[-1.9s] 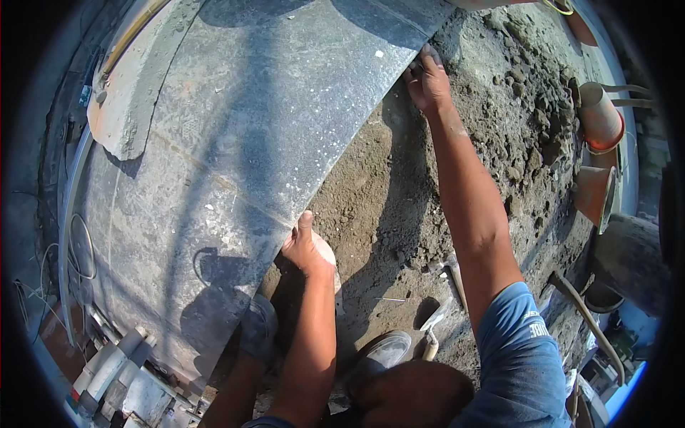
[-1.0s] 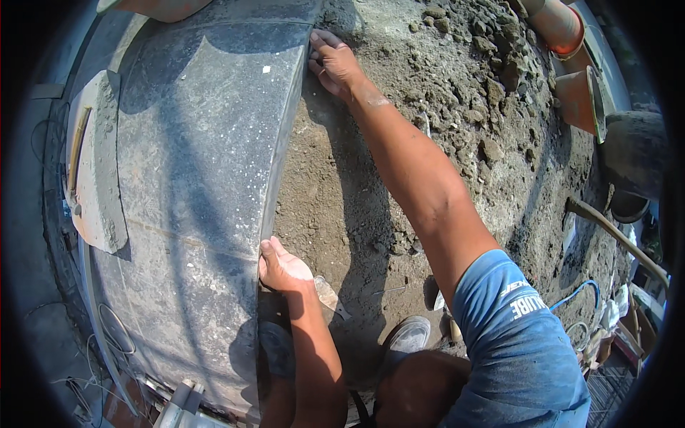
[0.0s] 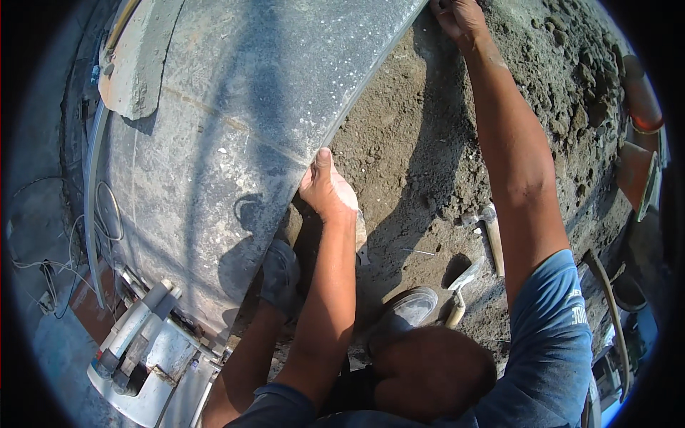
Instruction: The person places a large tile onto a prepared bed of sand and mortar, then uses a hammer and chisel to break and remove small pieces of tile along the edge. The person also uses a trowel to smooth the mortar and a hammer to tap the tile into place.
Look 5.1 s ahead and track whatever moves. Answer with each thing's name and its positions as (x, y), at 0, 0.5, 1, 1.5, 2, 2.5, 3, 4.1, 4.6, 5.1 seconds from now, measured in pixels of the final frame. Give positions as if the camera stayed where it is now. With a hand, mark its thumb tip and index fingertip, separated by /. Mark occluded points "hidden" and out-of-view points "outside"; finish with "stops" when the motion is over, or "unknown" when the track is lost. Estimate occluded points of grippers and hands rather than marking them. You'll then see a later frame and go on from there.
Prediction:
long narrow grey tile strip: (372, 71) (372, 70) (372, 68) (384, 53) (381, 53) (387, 54) (399, 64) (558, 196) (546, 193) (551, 217)
left hand: (318, 149)/(317, 146) (323, 146)/(321, 148) (316, 149)/(316, 148) (312, 151)/(311, 147) (313, 148)/(315, 151) (313, 149)/(316, 151) (341, 155)/(326, 150) (344, 263)/(358, 227) (204, 257)/(196, 226) (247, 284)/(233, 246)
right hand: outside outside outside outside outside outside outside (535, 212)/(567, 192) (517, 214)/(554, 188) (408, 277)/(426, 259)

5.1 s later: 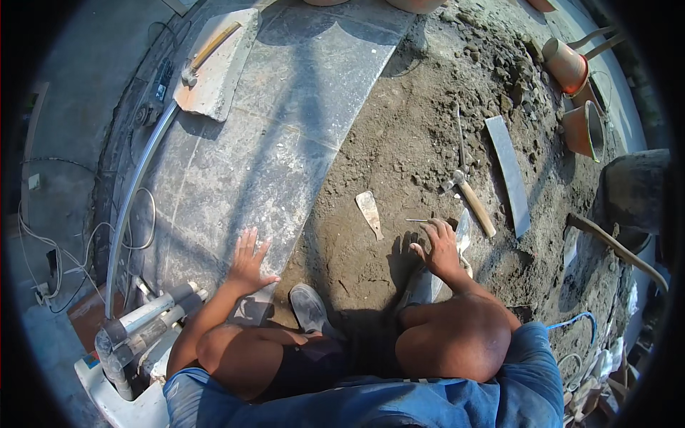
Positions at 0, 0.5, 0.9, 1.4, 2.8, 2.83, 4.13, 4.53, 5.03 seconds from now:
small flat metal scraper: (369, 213) (369, 213) (369, 206) (378, 269) (181, 207) (182, 206) (224, 255) (326, 291) (319, 302)
left hand: (277, 281)/(268, 240) (287, 268)/(295, 246) (280, 276)/(276, 250) (272, 307)/(254, 285) (257, 299)/(232, 290) (257, 298)/(231, 289) (306, 341)/(312, 327) (272, 285)/(257, 265) (278, 322)/(281, 315)
right hand: (416, 245)/(425, 224) (393, 213)/(405, 198) (375, 220)/(380, 201) (396, 270)/(390, 264) (201, 213)/(184, 202) (202, 213)/(185, 202) (245, 264)/(243, 255) (344, 304)/(342, 292) (325, 305)/(325, 297)

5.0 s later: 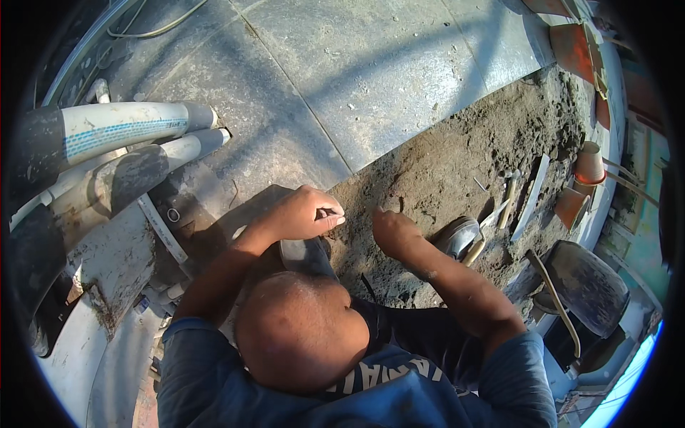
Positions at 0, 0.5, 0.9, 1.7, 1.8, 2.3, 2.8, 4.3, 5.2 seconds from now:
small flat metal scraper: (378, 212) (485, 82) outside (474, 40) (454, 4) (452, 26) (470, 36) (466, 48) (460, 48)
left hand: (339, 220)/(338, 211) (375, 204)/(386, 171) (373, 169)/(381, 113) (370, 163)/(383, 114) (372, 165)/(381, 115) (374, 163)/(384, 116) (371, 164)/(383, 115) (348, 169)/(362, 117) (351, 173)/(363, 123)
right hand: (378, 218)/(380, 209) (495, 92)/(492, 85) outside (489, 48)/(485, 48) (467, 12)/(463, 11) (466, 37)/(463, 35) (483, 47)/(481, 45) (476, 61)/(471, 60) (472, 65)/(469, 66)

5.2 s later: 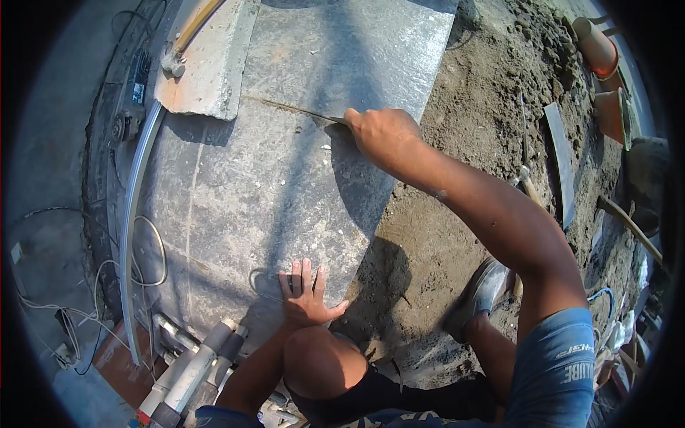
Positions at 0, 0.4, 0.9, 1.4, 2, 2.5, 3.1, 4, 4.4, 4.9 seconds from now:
small flat metal scraper: (341, 121) (504, 234) (546, 299) (531, 312) (529, 313) (534, 315) (526, 303) (344, 253) (362, 266) (244, 266)
left hand: (343, 301)/(322, 267) (350, 299)/(323, 260) (371, 216)/(348, 168) (427, 201)/(418, 151) (443, 265)/(454, 227) (400, 314)/(403, 275) (398, 328)/(404, 295) (347, 325)/(343, 315) (269, 287)/(259, 277) (234, 279)/(221, 268)
right hand: (369, 127)/(370, 126) (517, 241)/(519, 234) (542, 305)/(545, 304) (529, 318)/(529, 322) (529, 321)/(526, 324) (530, 321)/(529, 321) (522, 313)/(530, 298) (342, 261)/(338, 249) (360, 270)/(356, 258) (253, 272)/(252, 265)

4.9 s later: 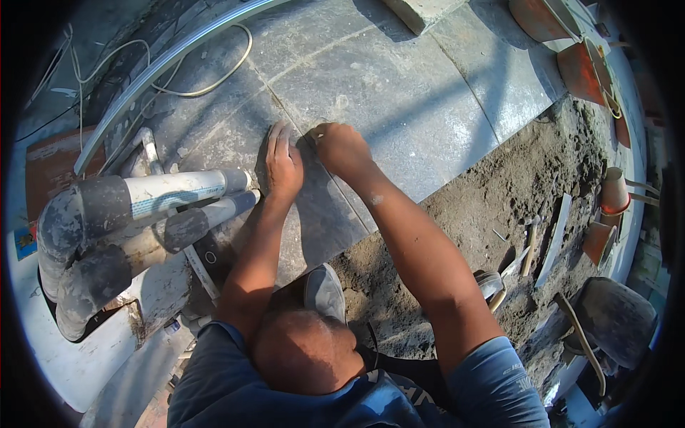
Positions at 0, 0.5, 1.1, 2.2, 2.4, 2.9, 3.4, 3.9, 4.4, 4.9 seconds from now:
small flat metal scraper: (316, 135) (456, 279) (427, 243) (408, 239) (437, 245) (366, 236) (344, 216) (409, 248) (502, 305) (484, 279)
left hand: (293, 140)/(289, 122) (395, 249)/(399, 210) (381, 262)/(385, 245) (369, 221)/(373, 201) (387, 287)/(389, 269) (357, 310)/(346, 299) (354, 306)/(355, 294) (370, 214)/(367, 176) (386, 111)/(384, 72) (453, 198)/(471, 171)
right hand: (323, 144)/(321, 141) (457, 293)/(453, 285) (428, 263)/(432, 240) (412, 252)/(411, 242) (436, 257)/(438, 241) (369, 248)/(371, 230) (351, 235)/(352, 219) (416, 261)/(415, 252) (497, 320)/(501, 304) (483, 289)/(488, 281)

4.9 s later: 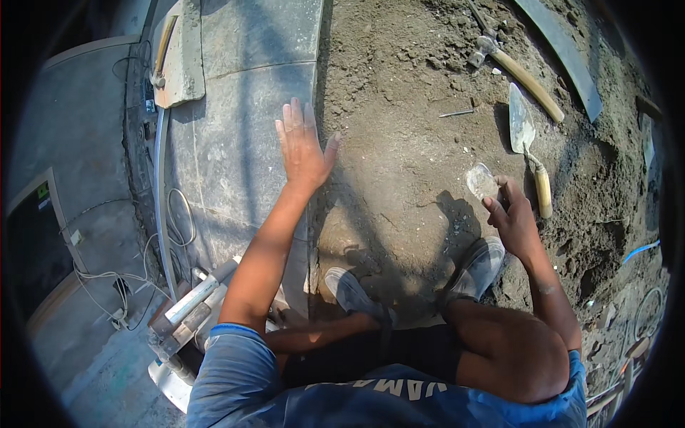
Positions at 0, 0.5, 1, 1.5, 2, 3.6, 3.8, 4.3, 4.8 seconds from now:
small flat metal scraper: (484, 185) (442, 156) (440, 185) (451, 186) stops
ball-peen hammer with pale wooden handle: (518, 77) (518, 77) (518, 77) (519, 77) (545, 79) (400, 157) (396, 149) (386, 139) (387, 133)
thin steel nail: (457, 113) (457, 113) (457, 113) hidden hidden (370, 135) (365, 131) hidden hidden
left hand: (352, 146)/(330, 112) (317, 138)/(288, 111) (314, 139)/(287, 113) (452, 128)/(453, 115) (452, 120)/(452, 112) (365, 128)/(366, 127) (351, 125)/(348, 121) (331, 77)/(333, 72) (329, 71)/(330, 69)
right hand: (489, 201)/(494, 183) (447, 167)/(451, 158) (464, 181)/(466, 171) (504, 76)/(515, 67) (532, 67)/(534, 56) (378, 144)/(385, 149) (376, 134)/(386, 137) (358, 126)/(372, 128) (380, 109)/(385, 115)

